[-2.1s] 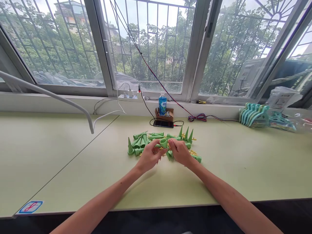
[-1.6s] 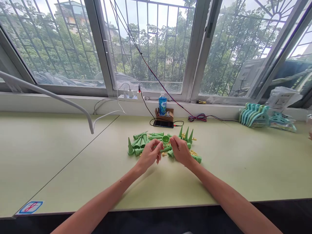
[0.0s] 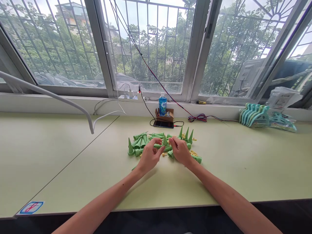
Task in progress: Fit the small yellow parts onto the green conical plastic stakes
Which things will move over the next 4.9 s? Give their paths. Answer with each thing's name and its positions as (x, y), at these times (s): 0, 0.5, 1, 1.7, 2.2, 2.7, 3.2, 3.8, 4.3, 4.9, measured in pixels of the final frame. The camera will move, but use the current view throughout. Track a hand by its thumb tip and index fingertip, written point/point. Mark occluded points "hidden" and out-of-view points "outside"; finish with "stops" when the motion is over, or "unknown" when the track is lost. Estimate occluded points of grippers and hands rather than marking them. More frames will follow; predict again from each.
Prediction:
green conical plastic stake: (165, 141) (167, 148) (168, 153) (164, 144) (163, 147) (166, 140) (160, 144) (163, 141) (162, 140) (165, 140)
left hand: (166, 146)/(163, 144) (166, 143)/(166, 154) (169, 148)/(164, 151) (169, 149)/(165, 145) (168, 145)/(164, 144) (160, 137)/(162, 150) (159, 138)/(165, 150) (165, 144)/(163, 150) (168, 149)/(167, 146) (164, 143)/(161, 143)

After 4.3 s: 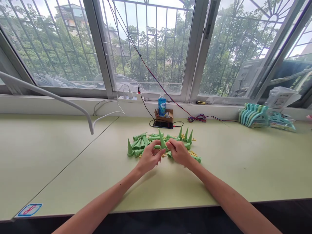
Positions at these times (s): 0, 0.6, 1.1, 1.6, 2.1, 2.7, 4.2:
green conical plastic stake: (162, 140) (165, 140) (161, 146) (163, 149) (163, 149) stops
left hand: (168, 149)/(166, 146) (164, 144)/(161, 143) (163, 141)/(164, 154) (166, 147)/(163, 151) (165, 145)/(163, 149) (168, 150)/(162, 152) (169, 149)/(160, 152)
right hand: (167, 143)/(173, 149) (169, 140)/(173, 148) (167, 144)/(172, 151) (167, 144)/(172, 151) (166, 143)/(169, 152) (163, 147)/(170, 153) (165, 144)/(169, 152)

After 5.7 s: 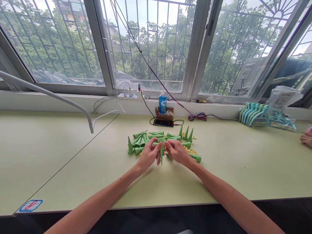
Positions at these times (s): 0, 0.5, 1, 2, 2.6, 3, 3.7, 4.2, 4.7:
left hand: (164, 143)/(161, 144) (165, 142)/(161, 144) (164, 140)/(164, 146) (165, 143)/(166, 142) (165, 143)/(166, 142) (165, 144)/(166, 141) (165, 144)/(166, 141) (165, 143)/(166, 141) (164, 142)/(162, 139)
right hand: (164, 142)/(169, 151) (164, 142)/(170, 151) (164, 142)/(171, 151) (165, 145)/(163, 146) (165, 145)/(168, 151) (164, 145)/(168, 150) (164, 145)/(167, 150) (164, 145)/(167, 150) (166, 143)/(165, 146)

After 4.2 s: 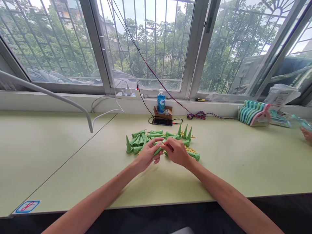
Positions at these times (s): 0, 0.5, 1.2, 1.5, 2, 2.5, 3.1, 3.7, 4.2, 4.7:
green conical plastic stake: (157, 151) (155, 152) (158, 161) stops
small yellow plastic part: (162, 145) (162, 143) (166, 140) (163, 144) (161, 146) (161, 146) (161, 147) (161, 144) stops
left hand: (164, 143)/(164, 140) (162, 141)/(160, 138) (159, 149)/(158, 149) (159, 150)/(158, 149) (160, 146)/(160, 148) (161, 147)/(161, 149) (161, 147)/(161, 149) (160, 147)/(161, 149) (165, 150)/(165, 149) (162, 148)/(163, 150)
right hand: (163, 144)/(166, 149) (164, 142)/(164, 145) (166, 139)/(167, 144) (164, 144)/(165, 147) (164, 148)/(162, 151) (164, 149)/(160, 151) (163, 152)/(160, 153) (163, 146)/(163, 147) (164, 143)/(164, 145) (163, 143)/(164, 145)

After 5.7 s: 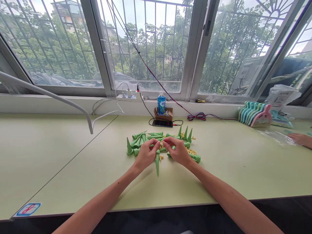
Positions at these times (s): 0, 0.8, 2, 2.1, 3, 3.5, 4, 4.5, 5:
green conical plastic stake: (157, 162) (157, 162) (158, 164) (158, 164) (159, 161) (158, 156) (157, 153) stops
left hand: (161, 142)/(160, 148) (159, 141)/(158, 147) (160, 151)/(158, 152) (160, 151)/(159, 152) (161, 151)/(161, 150) (160, 146)/(160, 145) (158, 144)/(158, 142) stops
right hand: (163, 143)/(162, 145) (165, 141)/(164, 144) (167, 139)/(167, 143) (166, 140)/(167, 144) (166, 140)/(170, 144) (166, 140)/(170, 144) (166, 140)/(170, 143) (166, 140)/(167, 142) (165, 142)/(166, 143)

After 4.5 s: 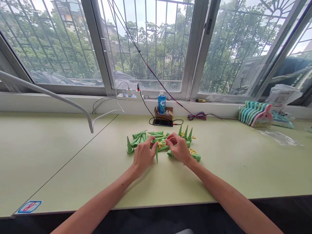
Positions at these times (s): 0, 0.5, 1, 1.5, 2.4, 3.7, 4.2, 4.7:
green conical plastic stake: (156, 150) (157, 150) (157, 151) (158, 150) (158, 144) stops
right hand: (166, 140)/(167, 142) (165, 141)/(166, 143) (164, 142)/(165, 145) (164, 143)/(164, 145) (163, 143)/(164, 143) (164, 140)/(165, 149) (163, 142)/(164, 143) (163, 142)/(164, 147)

